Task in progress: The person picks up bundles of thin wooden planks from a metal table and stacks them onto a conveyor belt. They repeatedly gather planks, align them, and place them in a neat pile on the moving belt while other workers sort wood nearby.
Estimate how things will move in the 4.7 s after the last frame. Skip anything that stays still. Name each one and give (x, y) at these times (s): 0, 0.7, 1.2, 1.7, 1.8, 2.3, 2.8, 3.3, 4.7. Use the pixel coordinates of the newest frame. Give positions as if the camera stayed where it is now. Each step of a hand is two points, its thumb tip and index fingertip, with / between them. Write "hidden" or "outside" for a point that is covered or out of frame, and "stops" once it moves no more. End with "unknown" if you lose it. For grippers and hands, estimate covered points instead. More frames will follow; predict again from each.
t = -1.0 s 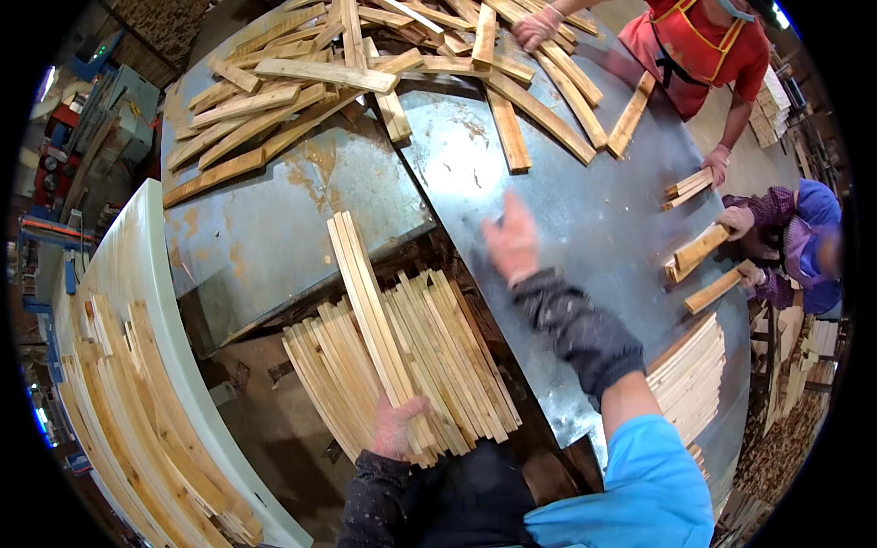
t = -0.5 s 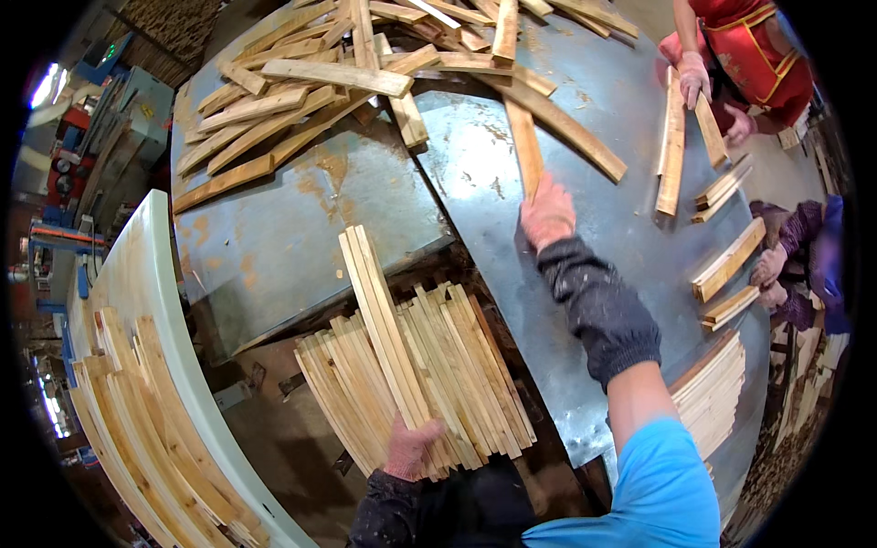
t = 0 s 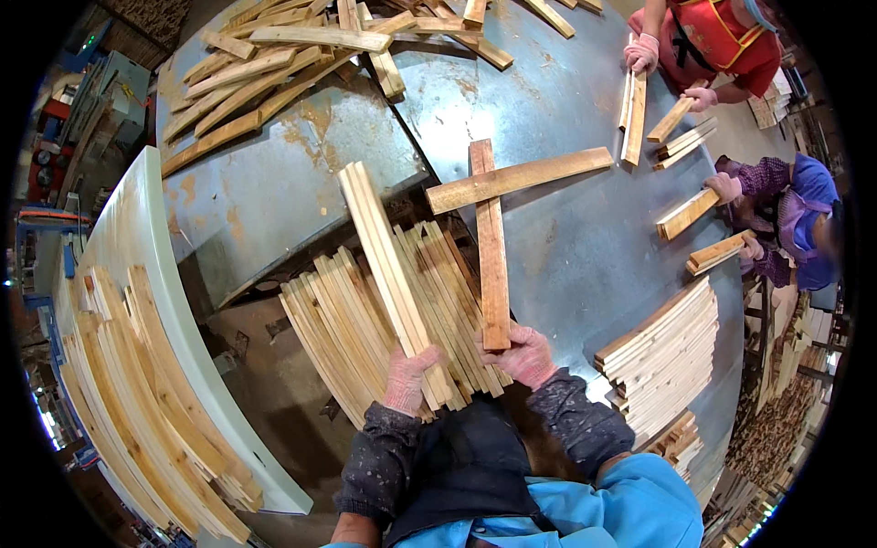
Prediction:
bundle of thin pale wooden planks: (397, 281) (382, 264) (387, 264) (382, 268) (382, 273) (386, 293) (331, 327) (221, 508) (126, 416)
thin wooden plank: (489, 244) (396, 253) (396, 252) (392, 259) (393, 266) hidden hidden hidden hidden
thin brownish wooden plank: (521, 177) (441, 175) (441, 175) (420, 224) (421, 241) (402, 305) hidden hidden hidden
left hand: (437, 350)/(428, 336) (420, 321)/(407, 306) (425, 325)/(419, 311) (420, 335)/(414, 316) (421, 340)/(416, 319) (416, 368)/(420, 350) (397, 504)/(360, 467) outside (128, 482)/(115, 464)
right hand: (511, 328)/(486, 322) (411, 340)/(434, 296) (468, 210)/(475, 173) (447, 263)/(456, 273) (438, 286)/(441, 291) (421, 341)/(426, 306) (379, 498)/(383, 441) outside (137, 479)/(119, 445)

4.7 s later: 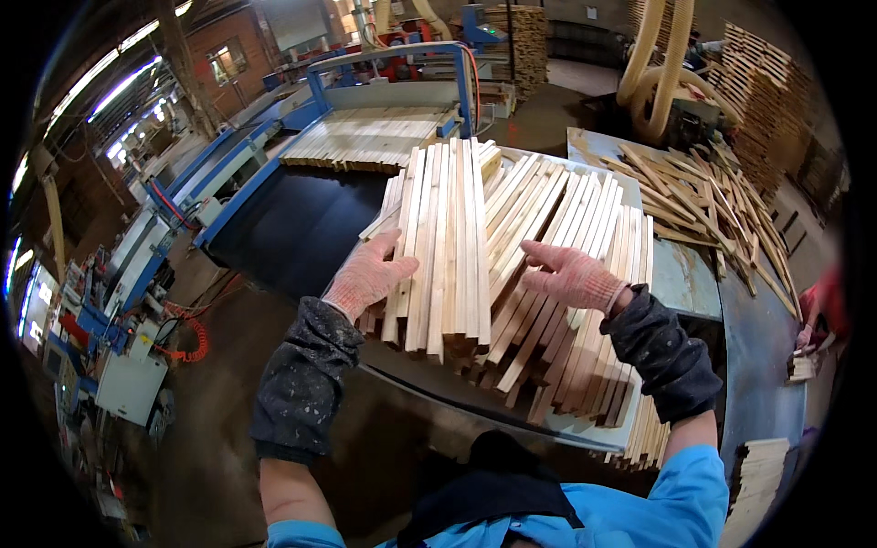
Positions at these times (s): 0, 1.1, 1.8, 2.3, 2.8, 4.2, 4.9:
bundle of thin pale wooden planks: (445, 247) (499, 243) stops
rough orange-tinted wooden plank: hidden hidden (367, 267) (374, 252) (668, 480) outside hidden
left hand: (411, 260)/(399, 234) (388, 285)/(399, 273) (342, 321)/(378, 291) (330, 377)/(375, 336) (510, 503)/(561, 490) outside/(566, 540) outside/(551, 535)
right hand: (525, 277)/(529, 243) (480, 255)/(520, 220) (393, 399)/(413, 336) (383, 403)/(401, 353) (584, 499)/(628, 497) outside unknown

